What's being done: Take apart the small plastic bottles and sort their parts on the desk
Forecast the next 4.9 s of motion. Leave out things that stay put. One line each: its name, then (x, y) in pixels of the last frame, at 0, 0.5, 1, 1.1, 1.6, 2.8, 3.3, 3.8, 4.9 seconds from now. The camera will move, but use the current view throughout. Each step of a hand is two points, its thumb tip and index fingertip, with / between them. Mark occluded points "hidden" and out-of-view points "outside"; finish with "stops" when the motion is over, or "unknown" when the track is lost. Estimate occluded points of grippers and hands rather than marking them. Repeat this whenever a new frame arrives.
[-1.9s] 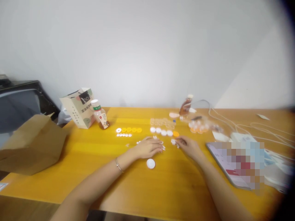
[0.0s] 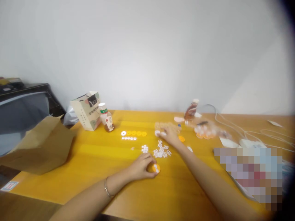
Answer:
tiny white plastic piece: (155, 166) (155, 166) (155, 167) (154, 168) (152, 160) (144, 148) hidden hidden hidden
tiny white plastic piece: (157, 171) (157, 171) (158, 171) (157, 172) (157, 171) (157, 170) (157, 170) hidden (143, 148)
left hand: (156, 173)/(156, 165) (156, 176)/(156, 165) (156, 168)/(157, 168) (156, 168)/(156, 168) (151, 159)/(152, 159) (145, 148)/(147, 148) (156, 170)/(158, 169) (157, 170)/(157, 170) (143, 149)/(142, 150)
right hand: (159, 132)/(160, 130) (157, 179)/(159, 167) (158, 172)/(157, 169) (158, 172)/(157, 169) (158, 172)/(157, 168) (158, 172)/(157, 168) (157, 171)/(156, 168) (158, 172)/(158, 169) (158, 172)/(156, 168)

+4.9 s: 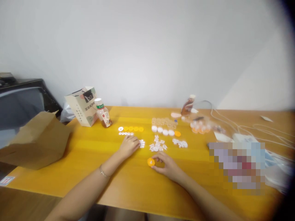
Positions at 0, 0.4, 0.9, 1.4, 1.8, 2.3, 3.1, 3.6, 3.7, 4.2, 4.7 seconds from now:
orange disc with center hole: (151, 162) (151, 162) (152, 163) (152, 163) (152, 162) (151, 162) (151, 162) (151, 162) (152, 160) (150, 153) (121, 128)
tiny metal pin: (151, 161) (151, 162) hidden hidden hidden (151, 159) (130, 143) hidden hidden hidden hidden
left hand: (139, 144)/(139, 145) (142, 149)/(144, 148) (150, 161)/(150, 161) (149, 163)/(149, 162) (150, 161)/(150, 161) (150, 157)/(150, 158) (129, 143)/(129, 145) (134, 143)/(134, 144) (138, 145)/(141, 145) (145, 155)/(149, 156) (118, 128)/(120, 129)
right hand: (154, 165)/(152, 161) (153, 165)/(152, 161) (153, 165)/(152, 160) (153, 166)/(151, 160) (153, 165)/(151, 160) (153, 165)/(151, 160) (153, 165)/(151, 161) (153, 165)/(152, 161) (154, 163)/(153, 159) (155, 161)/(154, 151) (158, 157)/(155, 154)

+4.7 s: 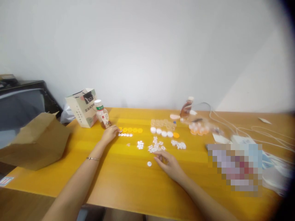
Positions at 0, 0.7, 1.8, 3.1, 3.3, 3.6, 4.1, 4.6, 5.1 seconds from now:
clear plastic bottle shell: hidden hidden (187, 130) (152, 159) stops
left hand: (117, 130)/(120, 131) (140, 148)/(144, 145) (134, 141)/(137, 141) (154, 167)/(150, 161) (151, 168)/(150, 161) (153, 169)/(150, 163) (150, 168)/(151, 163) (151, 167)/(150, 161) (150, 166)/(151, 160)
right hand: (156, 158)/(153, 155) (180, 140)/(179, 140) (184, 130)/(188, 126) (152, 164)/(152, 159) (150, 164)/(152, 159) (147, 165)/(151, 162) (150, 166)/(151, 154) (150, 165)/(152, 151) (150, 163)/(151, 153)

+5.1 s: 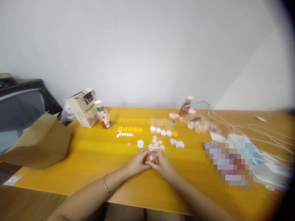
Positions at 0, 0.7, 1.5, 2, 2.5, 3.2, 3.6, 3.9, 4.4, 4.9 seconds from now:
clear plastic bottle shell: (151, 158) (151, 158) (150, 158) (168, 140) (176, 127) (171, 125) stops
small white plastic housing: (151, 158) (152, 158) (151, 158) (151, 158) (151, 158) (151, 158) (151, 158) (151, 159) (159, 148) (151, 147)
left hand: (150, 164)/(151, 159) (151, 164)/(151, 159) (149, 164)/(150, 159) (152, 165)/(151, 158) (151, 165)/(151, 158) (152, 165)/(151, 158) (153, 166)/(151, 159) (152, 165)/(151, 160) (153, 167)/(152, 159) (151, 151)/(153, 143)
right hand: (150, 161)/(151, 152) (150, 160)/(150, 157) (149, 161)/(149, 155) (166, 141)/(169, 135) (176, 129)/(177, 125) (172, 126)/(173, 122) (151, 163)/(152, 157) (151, 160)/(151, 162) (158, 151)/(157, 146) (152, 148)/(153, 149)

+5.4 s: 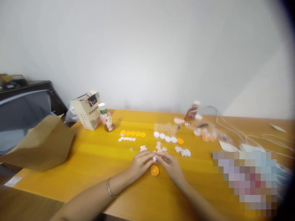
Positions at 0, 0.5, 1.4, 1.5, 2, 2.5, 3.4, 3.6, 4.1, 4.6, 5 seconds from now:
left hand: (155, 161)/(158, 155) (154, 162)/(158, 158) (155, 160)/(156, 156) (156, 160)/(157, 156) (155, 160)/(156, 155) (153, 158)/(153, 152) (152, 158)/(157, 152) (153, 160)/(155, 154) (150, 155)/(153, 158) (152, 157)/(154, 163) (151, 155)/(151, 162)
right hand: (156, 157)/(155, 154) (156, 158)/(153, 157) (157, 155)/(156, 154) (156, 155)/(156, 156) (157, 155)/(156, 156) (162, 148)/(160, 148) (156, 159)/(153, 153) (156, 160)/(152, 156) (157, 159)/(151, 156) (158, 155)/(154, 156) (156, 156)/(153, 156)

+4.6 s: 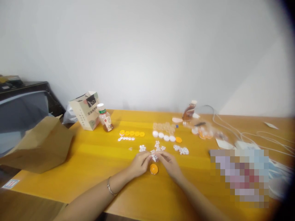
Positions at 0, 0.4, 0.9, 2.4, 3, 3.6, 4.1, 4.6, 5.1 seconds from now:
orange round plastic cap: (153, 169) (153, 169) (153, 169) (154, 170) (154, 169) (154, 168) (164, 134) (162, 134) (161, 135)
small white plastic housing: (154, 157) (153, 156) (161, 149) hidden hidden hidden hidden hidden hidden
left hand: (151, 156)/(153, 161) (151, 154)/(151, 161) (149, 153)/(149, 160) (155, 166)/(154, 160) (153, 176)/(154, 167) stops
right hand: (158, 153)/(153, 155) (155, 155)/(153, 155) (160, 149)/(158, 150) (188, 146)/(187, 144) (178, 148)/(180, 148) (155, 172)/(157, 169) (163, 136)/(165, 135) unknown

